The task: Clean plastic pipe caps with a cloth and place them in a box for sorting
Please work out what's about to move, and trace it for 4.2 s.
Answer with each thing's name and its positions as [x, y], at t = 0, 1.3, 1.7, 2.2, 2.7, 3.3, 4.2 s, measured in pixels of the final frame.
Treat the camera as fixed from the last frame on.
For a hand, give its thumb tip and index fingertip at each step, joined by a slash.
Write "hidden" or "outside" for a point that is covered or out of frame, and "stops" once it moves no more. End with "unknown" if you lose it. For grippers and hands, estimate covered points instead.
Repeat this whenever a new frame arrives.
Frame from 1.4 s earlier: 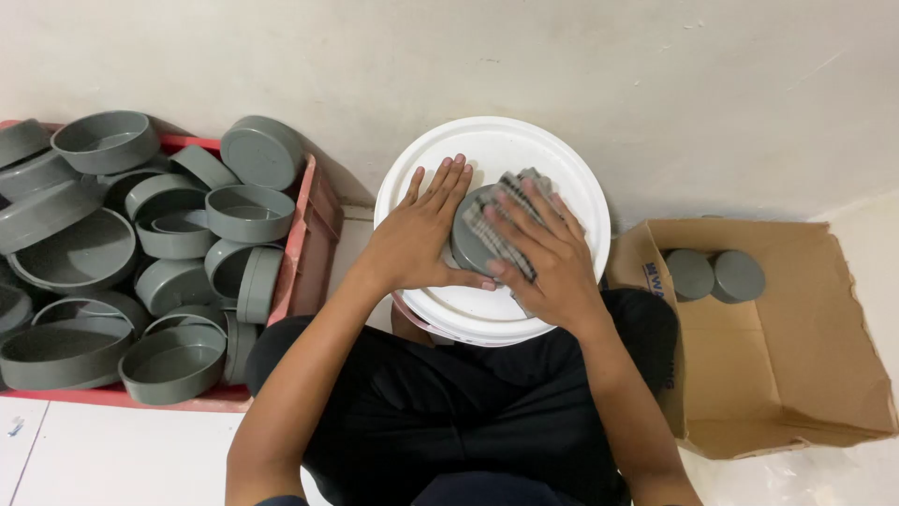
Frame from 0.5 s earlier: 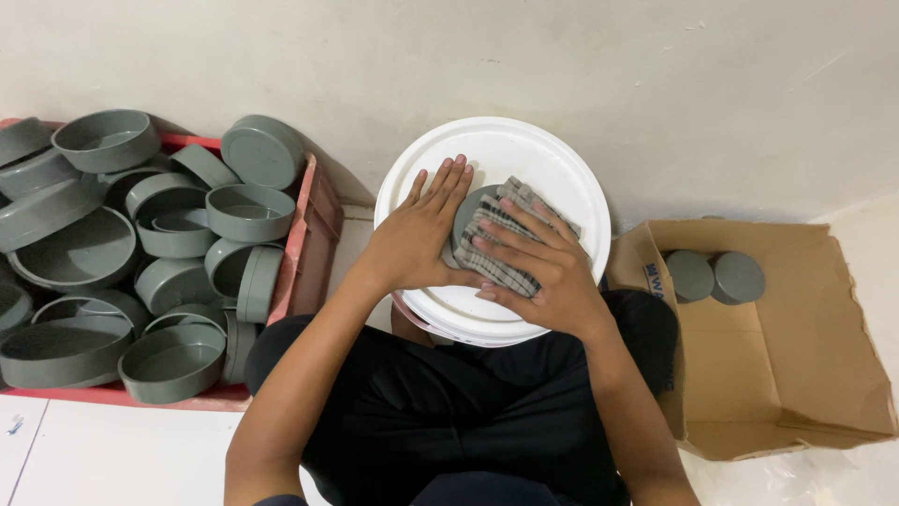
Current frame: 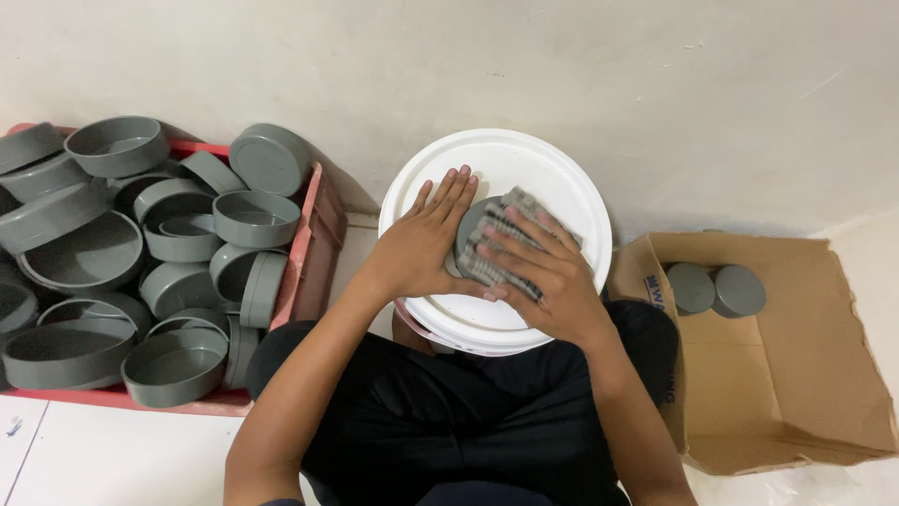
right hand: [488, 288]/[478, 251] [491, 277]/[483, 244] [489, 270]/[486, 229] [480, 288]/[483, 236] [480, 288]/[479, 245] [475, 307]/[471, 269] [473, 309]/[477, 253]

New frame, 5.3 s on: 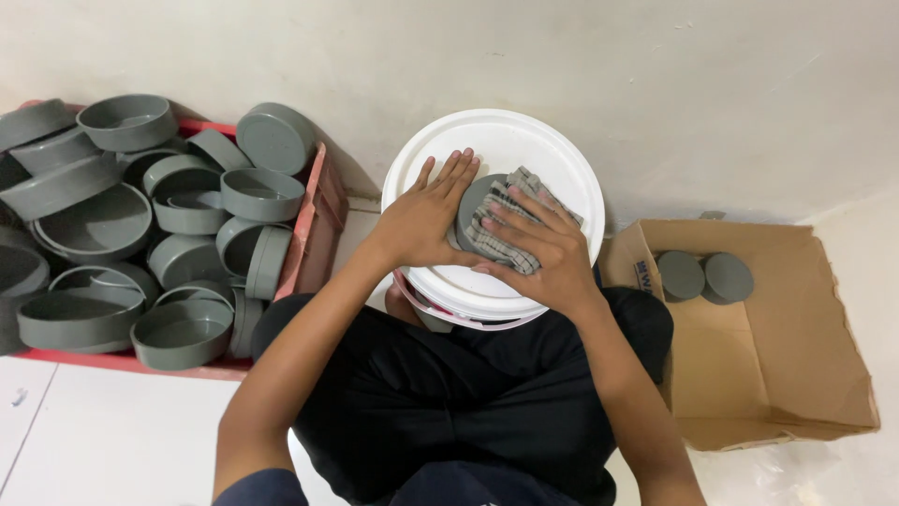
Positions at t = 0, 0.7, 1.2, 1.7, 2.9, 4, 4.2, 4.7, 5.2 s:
grey checked cloth: [523, 222] [536, 215] [535, 212] [531, 212] [522, 210] [528, 188] [530, 187] [543, 171] [547, 173]
grey plastic pipe cap: [497, 219] [501, 217] [503, 213] [503, 214] [501, 219] [507, 208] [510, 204] [512, 191] [521, 198]
left hand: [489, 275]/[477, 164] [493, 268]/[490, 159] [495, 263]/[490, 159] [490, 264]/[487, 160] [492, 275]/[487, 168] [496, 260]/[492, 148] [499, 255]/[498, 150] [503, 246]/[508, 137] [515, 251]/[510, 132]
right hand: [474, 267]/[482, 224] [478, 260]/[509, 193] [481, 260]/[509, 202] [479, 254]/[496, 205] [499, 226]/[503, 190] [514, 227]/[504, 174] [520, 223]/[502, 193] [529, 209]/[518, 160] [531, 231]/[523, 172]

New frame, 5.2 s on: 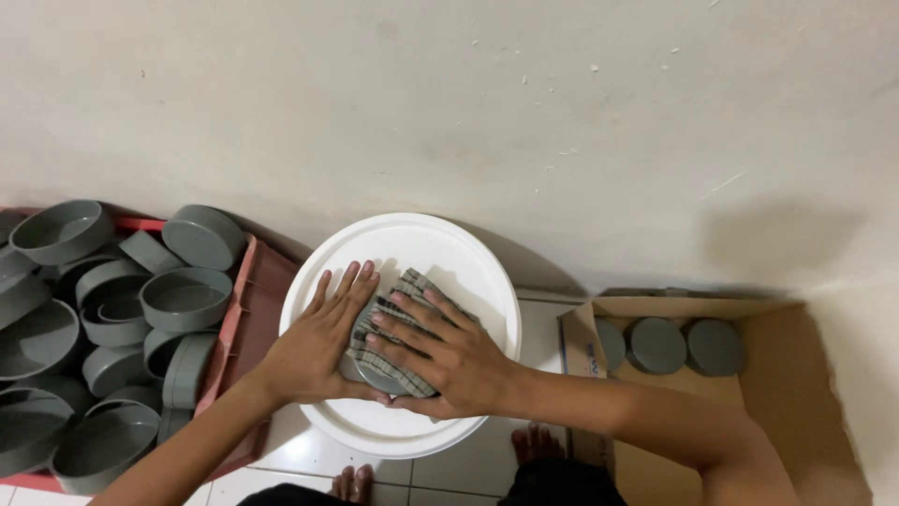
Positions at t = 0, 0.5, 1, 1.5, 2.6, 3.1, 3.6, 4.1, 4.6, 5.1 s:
grey checked cloth: [405, 332] [387, 347] [390, 350] [384, 348] [391, 360] [387, 363] [377, 374] [387, 363] [387, 357] [389, 355]
left hand: [390, 401]/[377, 276] [401, 421]/[354, 306] [389, 411]/[360, 296] [385, 413]/[373, 288] [379, 406]/[366, 281] [379, 411]/[363, 283] [377, 399]/[367, 281] [381, 409]/[364, 281] [384, 407]/[372, 283] [391, 402]/[385, 274]
right hand: [383, 402]/[370, 340] [381, 424]/[354, 366] [376, 405]/[356, 344] [373, 396]/[354, 342] [374, 413]/[348, 371] [372, 419]/[346, 374] [365, 438]/[338, 392] [373, 418]/[347, 372] [377, 412]/[348, 373] [378, 409]/[348, 369]

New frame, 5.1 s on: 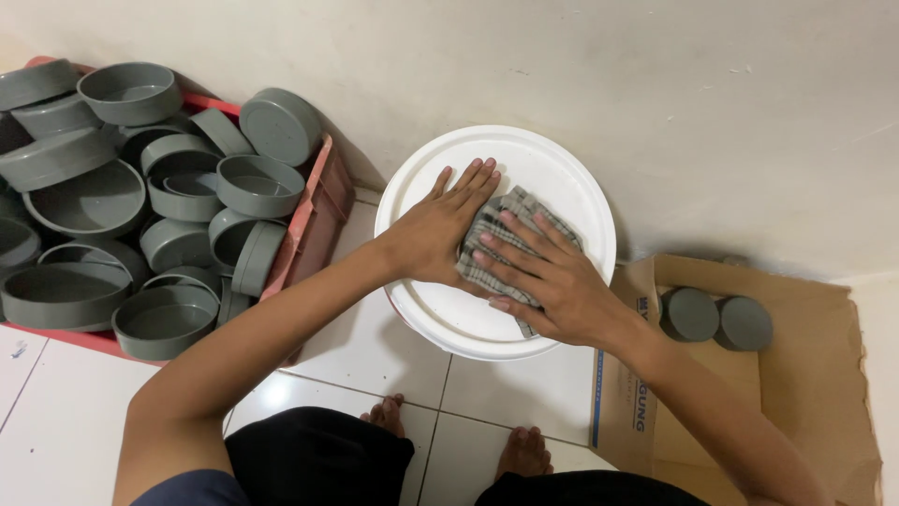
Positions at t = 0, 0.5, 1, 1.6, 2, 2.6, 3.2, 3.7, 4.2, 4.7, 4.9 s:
grey checked cloth: [514, 250] [517, 253] [517, 260] [516, 253] [516, 260] [521, 257] [532, 243] [533, 252] [531, 253] [523, 253] [531, 242]
left hand: [493, 304]/[501, 179] [485, 298]/[497, 179] [482, 299]/[494, 187] [489, 305]/[497, 180] [481, 295]/[495, 181] [481, 283]/[498, 181] [496, 310]/[497, 183] stops
right hand: [493, 303]/[471, 258] [489, 313]/[472, 264] [491, 315]/[472, 266] [498, 313]/[480, 261] [486, 325]/[469, 270] [504, 316]/[482, 274] [512, 288]/[499, 230] [504, 297]/[492, 244] [504, 303]/[490, 245] [496, 301]/[482, 251] [490, 300]/[482, 241]

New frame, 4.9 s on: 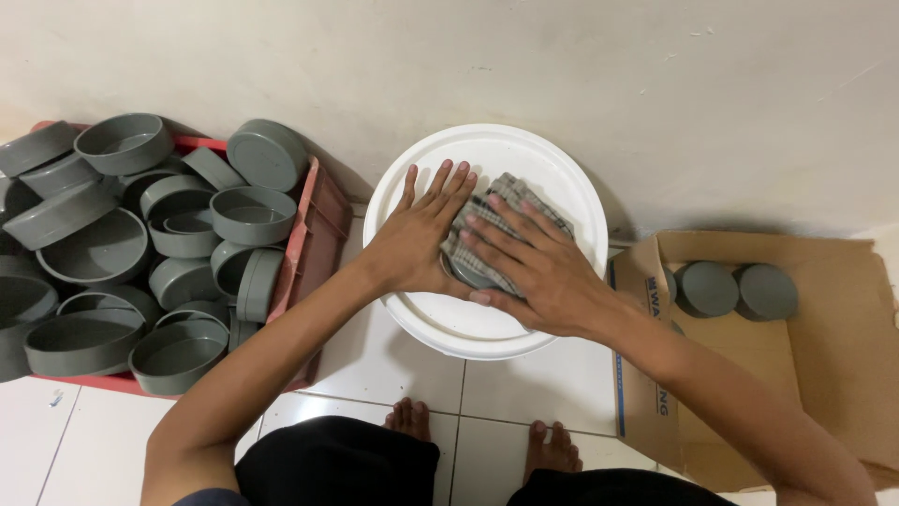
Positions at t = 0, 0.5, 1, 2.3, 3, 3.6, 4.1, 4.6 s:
grey checked cloth: [508, 233] [503, 232] [505, 236] [506, 232] [505, 252] [558, 205] [552, 196] [562, 193]
left hand: [484, 303]/[475, 178] [478, 298]/[472, 180] [482, 303]/[474, 180] [485, 306]/[475, 178] [473, 296]/[475, 179] [486, 308]/[472, 184] [484, 314]/[474, 184] [461, 311]/[480, 184]
right hand: [475, 296]/[459, 238] [472, 294]/[454, 244] [485, 286]/[461, 248] [488, 269]/[472, 213] [475, 316]/[452, 265] [555, 201]/[538, 169] [545, 207]/[540, 160] [516, 307]/[511, 186]

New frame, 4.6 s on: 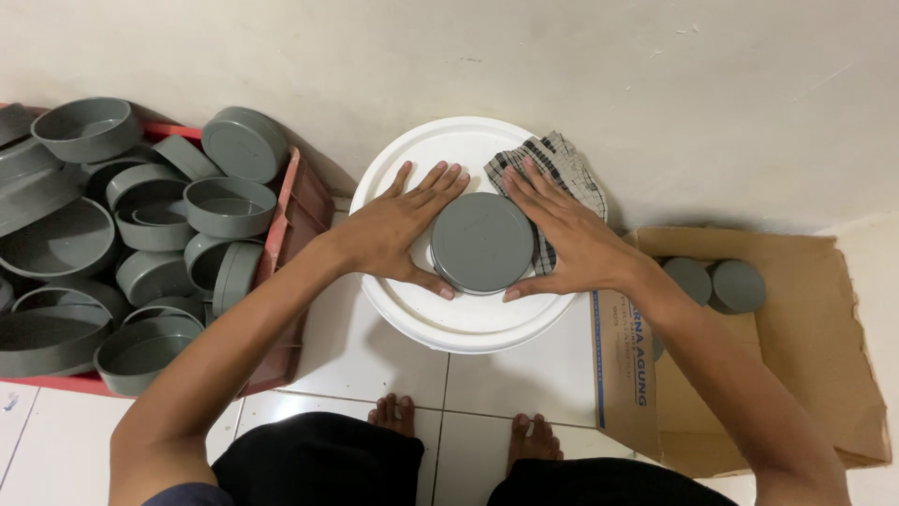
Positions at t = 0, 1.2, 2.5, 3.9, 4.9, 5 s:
grey checked cloth: [553, 186] [553, 186] [540, 194] [490, 239] [469, 239] [473, 239]
grey plastic pipe cap: [482, 243] [469, 248] [468, 238] stops
left hand: [452, 307]/[470, 180] [473, 251]/[464, 194] [449, 324]/[466, 177] [459, 297]/[457, 181] stops
right hand: [506, 303]/[501, 182] [493, 257]/[485, 233] [519, 215]/[518, 163] [456, 322]/[468, 276] [436, 311]/[452, 234] [441, 308]/[459, 236]

